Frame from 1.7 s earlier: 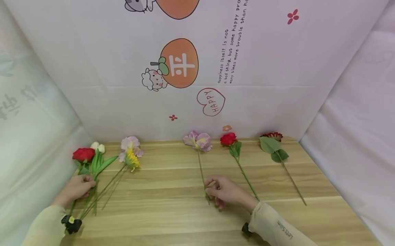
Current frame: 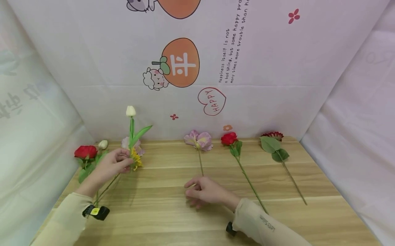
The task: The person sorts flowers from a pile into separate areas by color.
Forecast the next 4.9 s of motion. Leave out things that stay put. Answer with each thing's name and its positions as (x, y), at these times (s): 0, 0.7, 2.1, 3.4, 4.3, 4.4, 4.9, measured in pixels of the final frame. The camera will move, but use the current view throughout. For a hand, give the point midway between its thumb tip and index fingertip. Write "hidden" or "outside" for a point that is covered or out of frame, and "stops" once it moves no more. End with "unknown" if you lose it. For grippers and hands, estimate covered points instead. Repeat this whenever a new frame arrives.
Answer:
white tulip: (130, 148) (156, 148) (163, 154) (161, 164) (164, 168) stops
left hand: (136, 158) (160, 160) (167, 163) (139, 174) (113, 180) (110, 180) (101, 181)
right hand: (189, 191) (165, 191) (167, 190) (166, 194) (168, 191) stops

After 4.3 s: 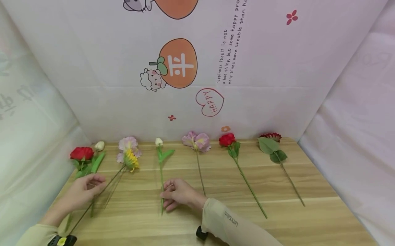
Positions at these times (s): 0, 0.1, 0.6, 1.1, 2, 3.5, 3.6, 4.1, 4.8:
yellow sunflower: (116, 175) (116, 175) (116, 175) (116, 175) (116, 175) (131, 160) (136, 159) (163, 151) (182, 142)
left hand: (109, 182) (107, 182) (97, 183) (102, 190) (107, 197) (134, 175) (139, 174) (165, 169) (188, 160)
right hand: (165, 193) (165, 193) (165, 191) (166, 189) (169, 189) (180, 187) (182, 188) (181, 190) (181, 185)

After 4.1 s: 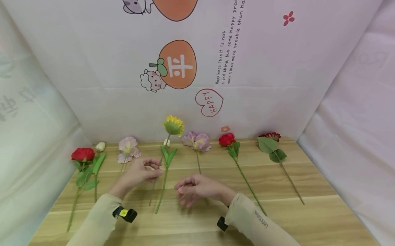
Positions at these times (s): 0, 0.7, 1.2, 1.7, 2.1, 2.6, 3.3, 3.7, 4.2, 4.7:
yellow sunflower: (164, 151) (182, 142) (181, 142) (184, 143) (194, 141) (219, 136) (255, 137) (276, 139) (287, 146) (289, 150)
left hand: (166, 168) (188, 160) (186, 154) (188, 154) (188, 158) (177, 175) (143, 180) (131, 184) (120, 183) (110, 186)
right hand: (181, 190) (181, 184) (183, 181) (186, 180) (195, 173) (220, 167) (255, 164) (273, 164) (286, 167) (287, 170)

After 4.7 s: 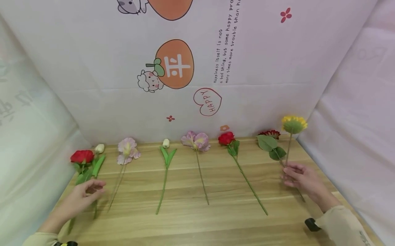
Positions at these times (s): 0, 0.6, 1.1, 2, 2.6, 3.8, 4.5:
yellow sunflower: (289, 148) (285, 157) stops
pale pink flower: (122, 169) (122, 169) (122, 169) (122, 169) (122, 169) (123, 164) (134, 153)
left hand: (110, 188) (110, 192) (110, 194) (111, 195) (112, 193) (122, 185) (137, 175)
right hand: (287, 168) (290, 172) (292, 172) (292, 173) (291, 172) (286, 174) (271, 172)

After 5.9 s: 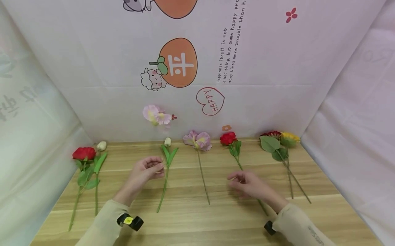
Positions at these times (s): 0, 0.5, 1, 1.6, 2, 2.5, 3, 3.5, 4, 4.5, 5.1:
pale pink flower: (158, 142) (171, 140) (174, 140) (180, 143) (184, 147) (195, 151) (199, 152) (200, 157) (202, 162) stops
left hand: (168, 164) (180, 161) (187, 163) (188, 159) (191, 160) (191, 165) (186, 169) (180, 172) (178, 173) stops
right hand: (233, 181) (203, 186) (190, 185) (192, 183) (196, 183) (207, 180) (212, 178) (209, 179) (211, 177) (207, 183) (205, 186)

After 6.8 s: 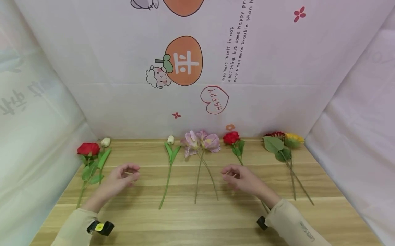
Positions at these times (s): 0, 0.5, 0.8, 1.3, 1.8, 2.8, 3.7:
left hand: (143, 171) (121, 172) (114, 171) (107, 171) unknown
right hand: (226, 175) (234, 176) (238, 176) (240, 178) (240, 179) (236, 180) (229, 181)

